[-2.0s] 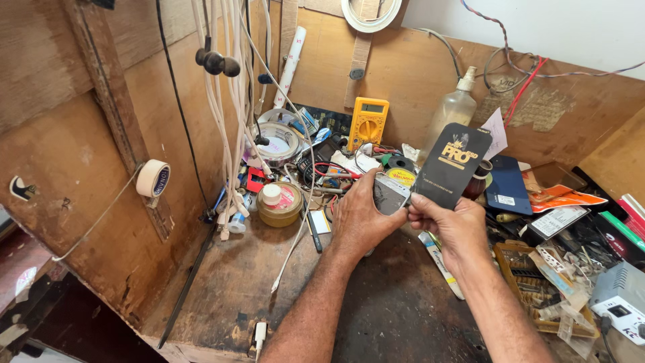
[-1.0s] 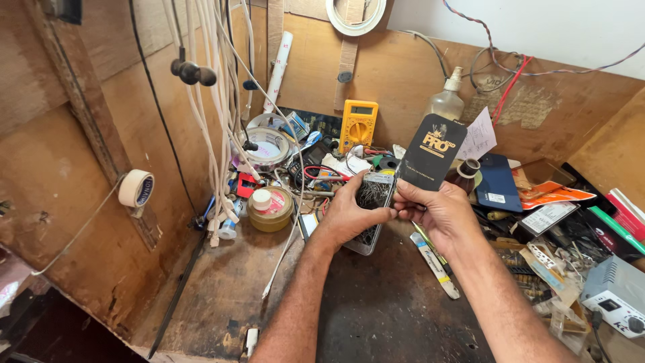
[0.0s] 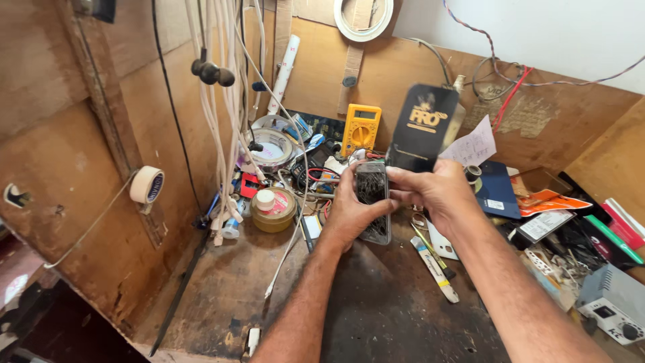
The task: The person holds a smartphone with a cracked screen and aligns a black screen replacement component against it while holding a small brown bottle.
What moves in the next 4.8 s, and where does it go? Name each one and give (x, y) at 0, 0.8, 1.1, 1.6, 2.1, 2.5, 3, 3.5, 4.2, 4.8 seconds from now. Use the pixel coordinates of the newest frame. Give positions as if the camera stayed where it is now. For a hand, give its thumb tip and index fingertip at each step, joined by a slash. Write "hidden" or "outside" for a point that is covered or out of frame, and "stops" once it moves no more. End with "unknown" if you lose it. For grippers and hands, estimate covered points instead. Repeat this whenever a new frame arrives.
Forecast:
smartphone with cracked screen: (373, 202) (373, 201) (374, 200) (376, 205) (377, 208) (378, 209) stops
black screen protector sheet with gold PRO logo: (421, 129) (409, 130) (410, 132) (408, 131) (407, 136) (407, 137) (406, 137) (400, 136) (415, 130) (411, 139)
left hand: (395, 204)/(367, 161) (390, 203)/(360, 159) (389, 203)/(365, 160) (397, 206)/(366, 160) (395, 210)/(362, 163) (396, 210)/(365, 164) (397, 213)/(365, 166) (397, 213)/(364, 169) (395, 209)/(360, 173) (395, 209)/(359, 173)
right hand: (394, 171)/(394, 165) (381, 171)/(383, 166) (381, 171)/(382, 166) (382, 174)/(389, 171) (384, 176)/(384, 171) (383, 176)/(384, 172) (385, 176)/(386, 174) (384, 176)/(383, 172) (387, 167)/(386, 169) (389, 180)/(389, 176)

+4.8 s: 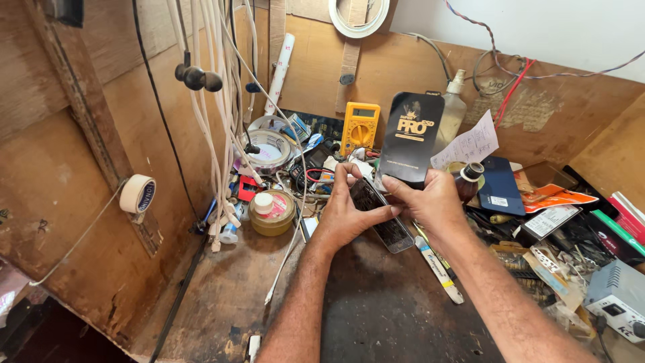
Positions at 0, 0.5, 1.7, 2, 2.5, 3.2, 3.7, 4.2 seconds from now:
black screen protector sheet with gold PRO logo: (409, 138) (392, 143) (396, 146) (396, 147) (394, 148) (396, 147) (421, 170) (411, 184)
right hand: (388, 181)/(387, 176) (380, 184)/(386, 179) (380, 190)/(383, 184) (378, 191)/(383, 185) (378, 192)/(382, 186) (379, 190)/(383, 186) (413, 219)/(417, 213) (409, 223)/(415, 210)

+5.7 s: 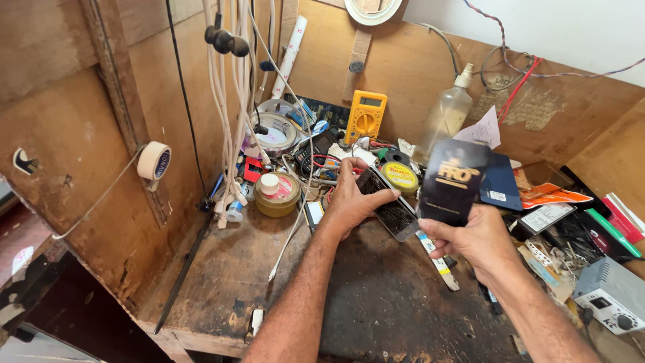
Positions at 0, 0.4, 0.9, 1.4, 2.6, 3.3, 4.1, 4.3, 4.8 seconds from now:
black screen protector sheet with gold PRO logo: (453, 184) (457, 187) (444, 179) (445, 184) (462, 191) (459, 195) (463, 195) (465, 196) (466, 200)

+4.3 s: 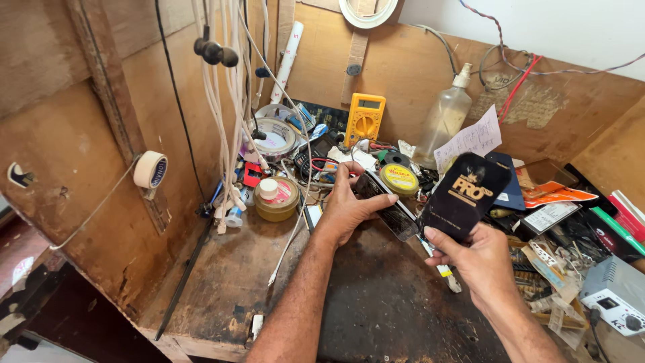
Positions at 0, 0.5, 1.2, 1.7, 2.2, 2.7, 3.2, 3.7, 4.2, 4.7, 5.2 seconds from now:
smartphone with cracked screen: (388, 206) (385, 204) (387, 203) (387, 205) (391, 203) (387, 203) (381, 202) (374, 185) (386, 181) (400, 202) (402, 210)
black screen protector sheet with gold PRO logo: (465, 197) (464, 201) (471, 210) (474, 212) (474, 210) (474, 210) (467, 213) (407, 220) (399, 249) stops
left hand: (394, 199)/(363, 170) (389, 196)/(361, 168) (392, 198)/(365, 168) (397, 192)/(370, 170) (396, 195)/(365, 170) (393, 190)/(374, 173) (386, 189)/(364, 173) (375, 176)/(352, 156) (371, 175)/(386, 150) (382, 193)/(400, 151) (384, 191)/(407, 162)
right hand: (431, 232)/(433, 230) (430, 234)/(430, 233) (429, 238)/(430, 237) (431, 237)/(431, 238) (432, 235)/(432, 235) (429, 234)/(431, 233) (431, 238)/(430, 238) (407, 245)/(413, 240) (431, 217)/(439, 212) (412, 198)/(412, 181) (415, 199)/(411, 174)

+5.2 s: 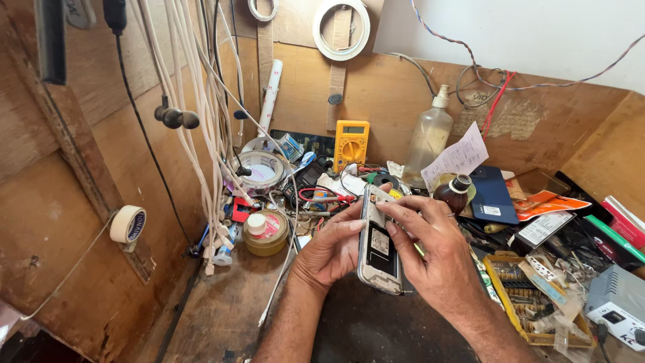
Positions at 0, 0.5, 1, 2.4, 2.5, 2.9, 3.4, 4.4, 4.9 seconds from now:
smartphone with cracked screen: (381, 240) (387, 237) (397, 229) (383, 233) (383, 232) (376, 225) (370, 214) (369, 222) (340, 215)
black screen protector sheet with gold PRO logo: (386, 276) (386, 276) (386, 276) (386, 276) (386, 276) (386, 276) (386, 276) (386, 276) (389, 249)
left hand: (361, 222)/(384, 189) (370, 223)/(387, 190) (387, 222)/(381, 186) (388, 227)/(373, 194) (388, 226)/(367, 193) (382, 216)/(353, 187) (363, 200)/(342, 181) (341, 195)/(386, 199) (300, 193)/(344, 186)
right hand: (391, 229)/(384, 205) (393, 221)/(392, 200) (404, 209)/(393, 198) (389, 209)/(388, 197) (387, 210)/(387, 197) (397, 213)/(396, 205) (409, 236)/(402, 229) (409, 197)/(417, 193) (380, 271)/(416, 246)

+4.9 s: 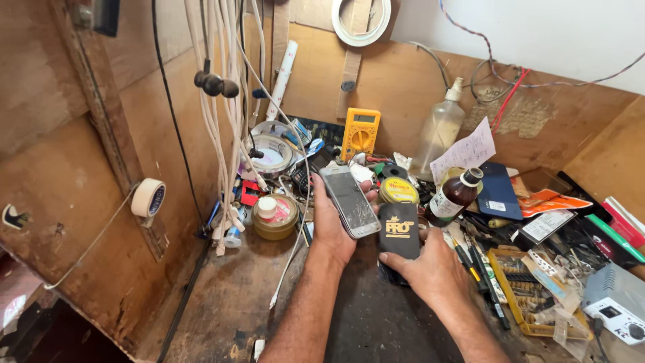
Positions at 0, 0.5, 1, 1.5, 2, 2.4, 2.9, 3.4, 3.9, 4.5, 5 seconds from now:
smartphone with cracked screen: (350, 202) (355, 213) (355, 215) (354, 216) (358, 219) (357, 219) (357, 220) (357, 219) (359, 220) stops
black screen protector sheet with gold PRO logo: (399, 237) (427, 210) (433, 196) (418, 209) (410, 208) (408, 207) (411, 206) (429, 198) stops
left hand: (311, 176)/(355, 173) (315, 182)/(360, 177) (315, 186)/(359, 184) (316, 185)/(359, 185) (320, 184)/(361, 188) (320, 183)/(362, 188) (320, 183)/(361, 191) (322, 186)/(361, 188) (324, 185)/(366, 186) (331, 188)/(357, 184) (333, 188)/(360, 189)
right hand: (387, 259)/(423, 236) (424, 217)/(420, 216) (394, 221)/(400, 217) (388, 228)/(393, 222) (385, 223)/(388, 213) (384, 223)/(388, 213) (384, 223)/(389, 215) (385, 223)/(390, 209) (391, 224)/(390, 211) (390, 227)/(394, 218) (386, 226)/(393, 217)

